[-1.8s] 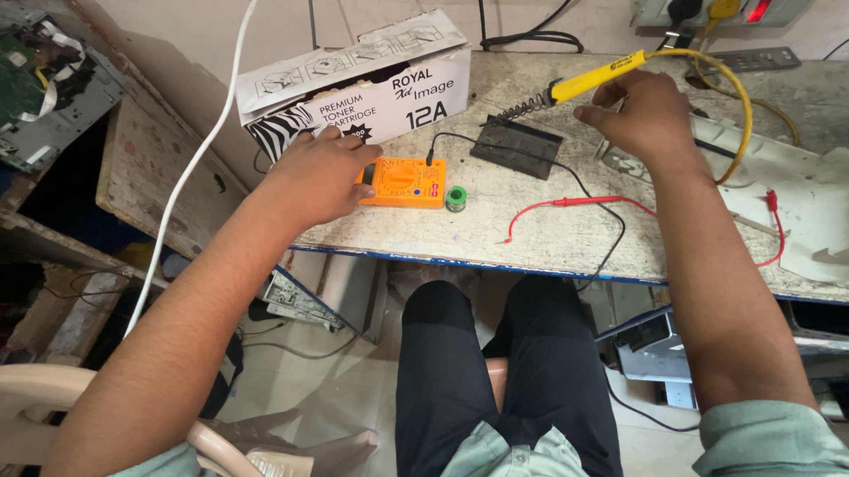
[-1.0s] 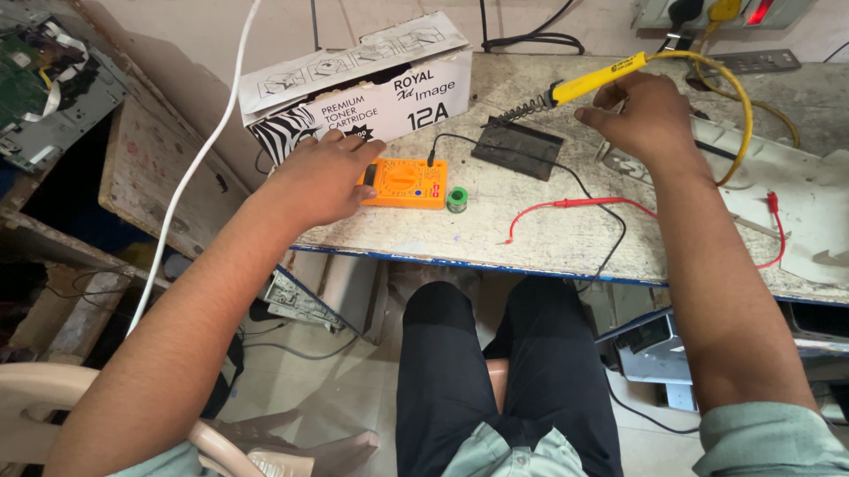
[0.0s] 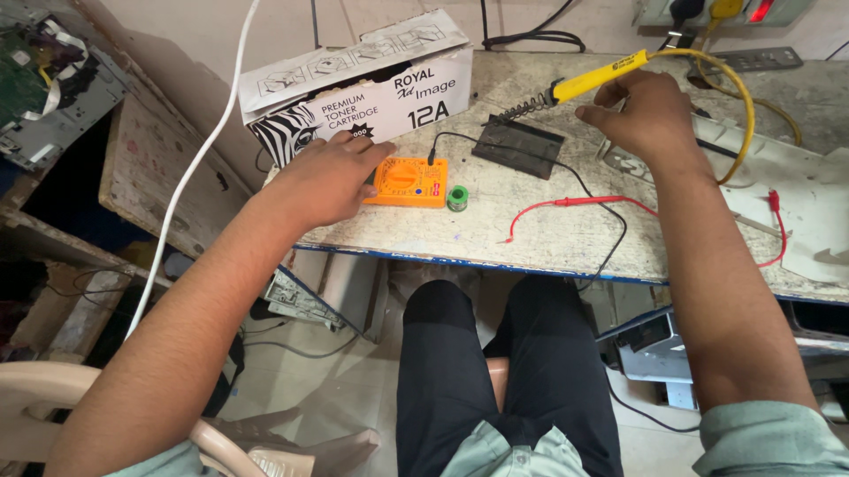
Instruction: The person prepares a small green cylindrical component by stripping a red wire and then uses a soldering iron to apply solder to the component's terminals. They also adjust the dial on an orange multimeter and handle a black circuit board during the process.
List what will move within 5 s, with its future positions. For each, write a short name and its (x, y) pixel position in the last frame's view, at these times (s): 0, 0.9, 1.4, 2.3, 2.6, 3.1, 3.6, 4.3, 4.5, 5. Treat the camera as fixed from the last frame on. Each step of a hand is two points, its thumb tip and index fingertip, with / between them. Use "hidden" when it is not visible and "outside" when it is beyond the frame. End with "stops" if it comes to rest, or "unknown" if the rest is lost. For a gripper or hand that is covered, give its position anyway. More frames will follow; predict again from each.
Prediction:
right hand: (581, 118)/(608, 107) (582, 117)/(608, 107) (581, 118)/(607, 106) (581, 118)/(608, 107) (581, 117)/(608, 107) (581, 118)/(607, 106) (579, 116)/(607, 104) (581, 113)/(605, 98) (575, 124)/(590, 105) (570, 150)/(568, 139)

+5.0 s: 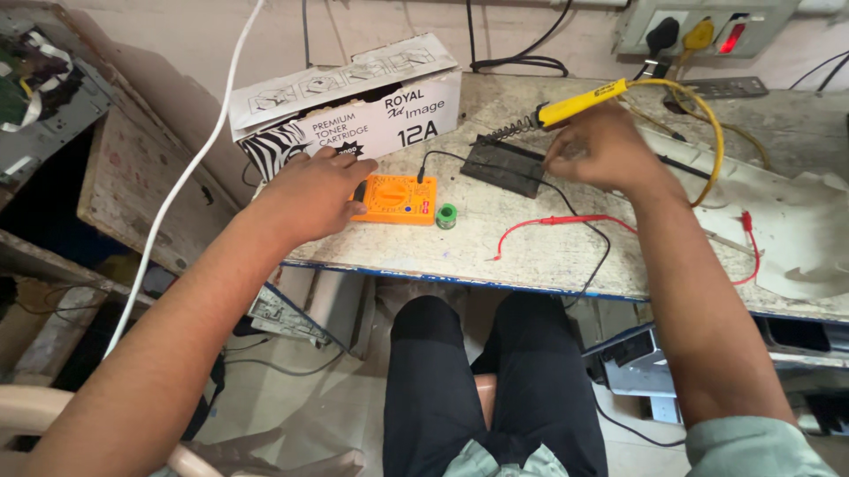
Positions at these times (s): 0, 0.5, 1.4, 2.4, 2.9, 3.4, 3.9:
right hand: (555, 170)/(553, 160) (555, 191)/(554, 178) (553, 189)/(552, 181) (551, 186)/(552, 178) (553, 176)/(554, 169) (552, 181)/(551, 172) (534, 165)/(555, 116)

